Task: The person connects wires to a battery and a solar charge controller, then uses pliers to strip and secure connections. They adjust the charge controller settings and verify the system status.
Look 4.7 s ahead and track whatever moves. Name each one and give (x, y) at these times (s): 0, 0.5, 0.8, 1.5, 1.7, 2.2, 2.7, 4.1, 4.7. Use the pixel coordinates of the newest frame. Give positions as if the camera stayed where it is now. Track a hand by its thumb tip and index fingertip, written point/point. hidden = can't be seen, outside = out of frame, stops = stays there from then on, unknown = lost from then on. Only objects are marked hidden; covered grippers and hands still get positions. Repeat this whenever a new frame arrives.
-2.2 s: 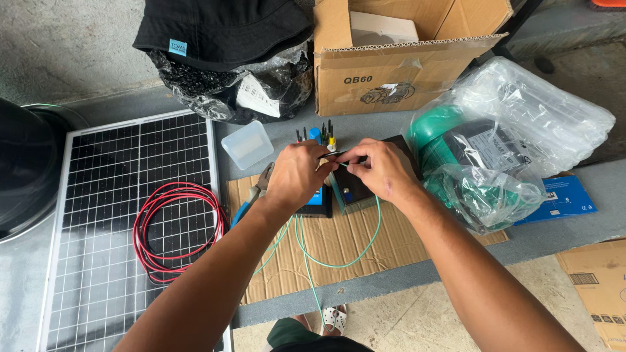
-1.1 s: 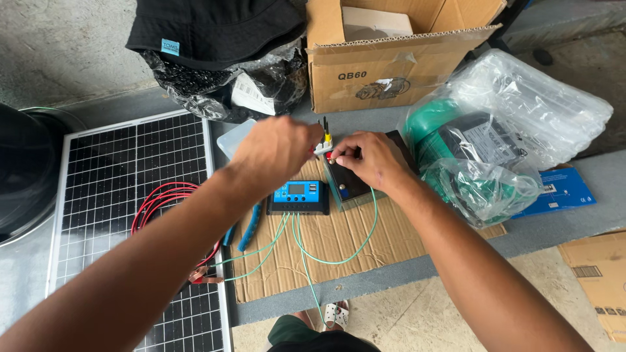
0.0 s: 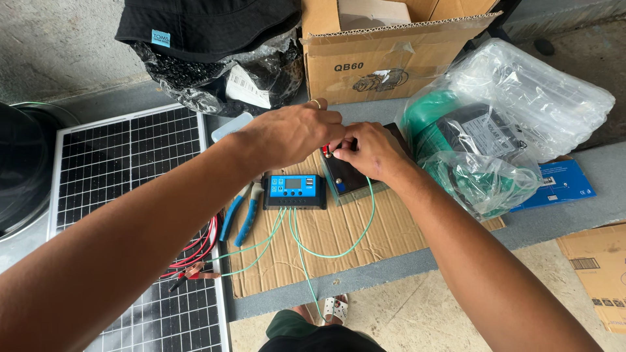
left hand: (322, 137)/(332, 138) (321, 133)/(328, 133) (326, 143)/(323, 135) (330, 138)/(345, 131) (331, 137)/(344, 133) (327, 141)/(346, 133) (327, 140)/(335, 138) (307, 146)/(301, 130) (293, 113)/(295, 114)

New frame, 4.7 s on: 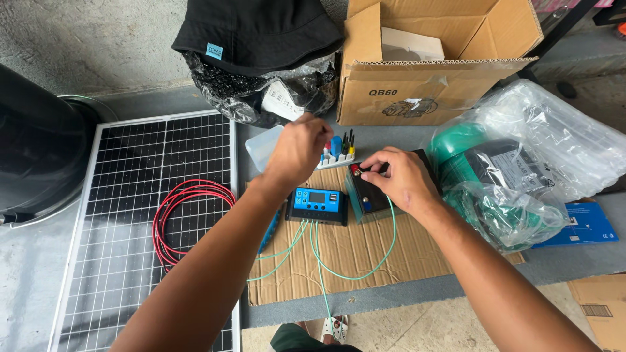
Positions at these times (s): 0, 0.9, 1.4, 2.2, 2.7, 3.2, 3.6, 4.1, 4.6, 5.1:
left hand: (328, 133)/(329, 134) (324, 141)/(324, 143) (342, 145)/(343, 135) (341, 133)/(340, 129) (350, 169)/(354, 165) (348, 167)/(351, 160) (355, 173)/(341, 160) (350, 169)/(332, 171) (342, 173)/(343, 165) (347, 181)/(348, 172)

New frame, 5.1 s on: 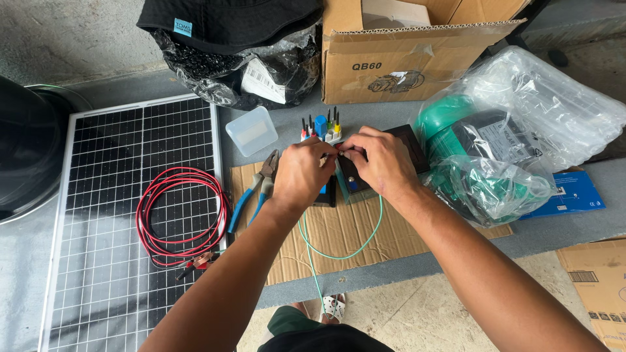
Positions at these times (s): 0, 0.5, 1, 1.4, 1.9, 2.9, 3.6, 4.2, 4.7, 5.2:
small black screwdriver: hidden (315, 154) (318, 156) (320, 157) (304, 153) (318, 147) (326, 137) (322, 140) (319, 144) (338, 140)
left hand: (334, 159)/(335, 150) (330, 161)/(332, 153) (322, 167)/(322, 149) (314, 163)/(313, 159) (329, 152)/(330, 153) (330, 154)/(334, 148) (331, 156)/(331, 147) (316, 202)/(319, 161) (305, 161)/(300, 149) (329, 126)/(328, 124)

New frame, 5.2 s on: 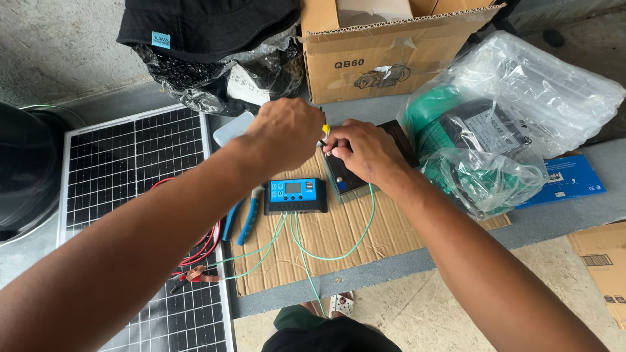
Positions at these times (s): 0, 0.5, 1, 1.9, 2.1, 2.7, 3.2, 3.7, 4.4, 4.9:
left hand: (308, 131)/(309, 128) (311, 139)/(316, 135) (311, 146)/(309, 135) (323, 147)/(320, 145) (325, 145)/(317, 140) (328, 152)/(317, 143) (332, 152)/(312, 149) (321, 150)/(320, 147) (318, 150)/(321, 146) (324, 154)/(316, 153)
right hand: (334, 152)/(330, 147) (331, 150)/(331, 146) (333, 149)/(336, 147) (334, 147)/(338, 142) (331, 149)/(338, 143) (334, 150)/(339, 143) (334, 149)/(339, 147) (334, 149)/(336, 146) (332, 150)/(333, 140) (335, 144)/(335, 132)

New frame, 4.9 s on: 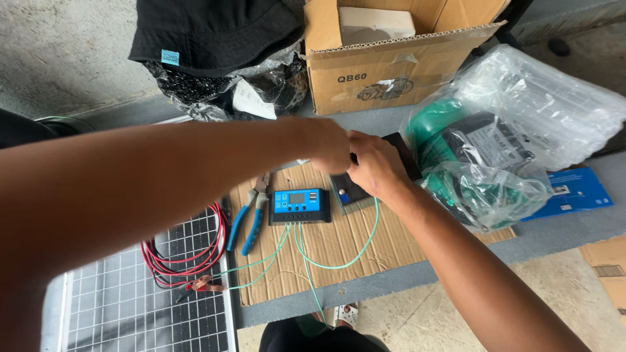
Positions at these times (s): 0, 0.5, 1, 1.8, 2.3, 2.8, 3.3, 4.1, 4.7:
light green wire: (315, 294) (315, 294) (315, 294) (315, 294) (315, 294) (315, 294) (315, 294) (315, 294) (341, 294)
left hand: (328, 164)/(320, 163) (319, 158)/(321, 155) (315, 157)/(318, 162) (322, 158)/(304, 153) (319, 157)/(324, 158) (322, 157)/(320, 159) (297, 177)/(295, 173) (273, 291)/(271, 285) outside
right hand: (339, 154)/(339, 142) (339, 159)/(343, 153) (337, 159)/(339, 154) (339, 162)/(336, 157) (334, 157)/(335, 148) (337, 149)/(337, 144) (344, 165)/(336, 153) (368, 326)/(374, 330) (369, 330)/(365, 330)

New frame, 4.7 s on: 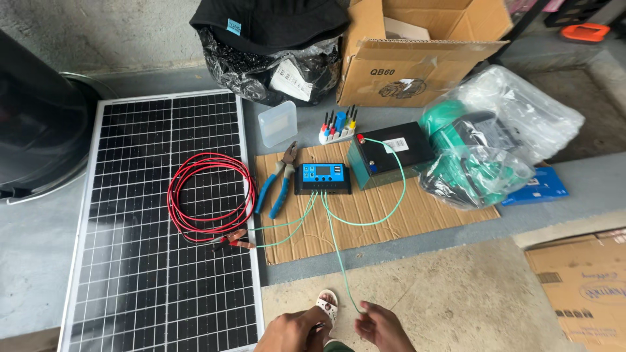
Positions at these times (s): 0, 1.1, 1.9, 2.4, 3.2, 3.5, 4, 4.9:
small black screwdriver: hidden hidden (325, 118) (310, 114) (371, 132) (376, 141) (380, 140) (374, 141)
light green wire: (342, 271) (380, 253) (383, 243) (377, 235) (381, 238) (382, 236) stops
left hand: (318, 333)/(320, 326) (309, 158)/(322, 149) (333, 119)/(327, 116) (316, 118)/(310, 111) (372, 129)/(371, 127) (377, 133)/(374, 132) (390, 121)/(388, 114) (317, 138)/(314, 130)
right hand: (366, 305)/(361, 307) (429, 214)/(419, 201) (421, 195)/(416, 196) (414, 190)/(409, 188) (416, 178)/(412, 178) (420, 178)/(417, 178) (424, 180)/(421, 181) (424, 181)/(421, 180)

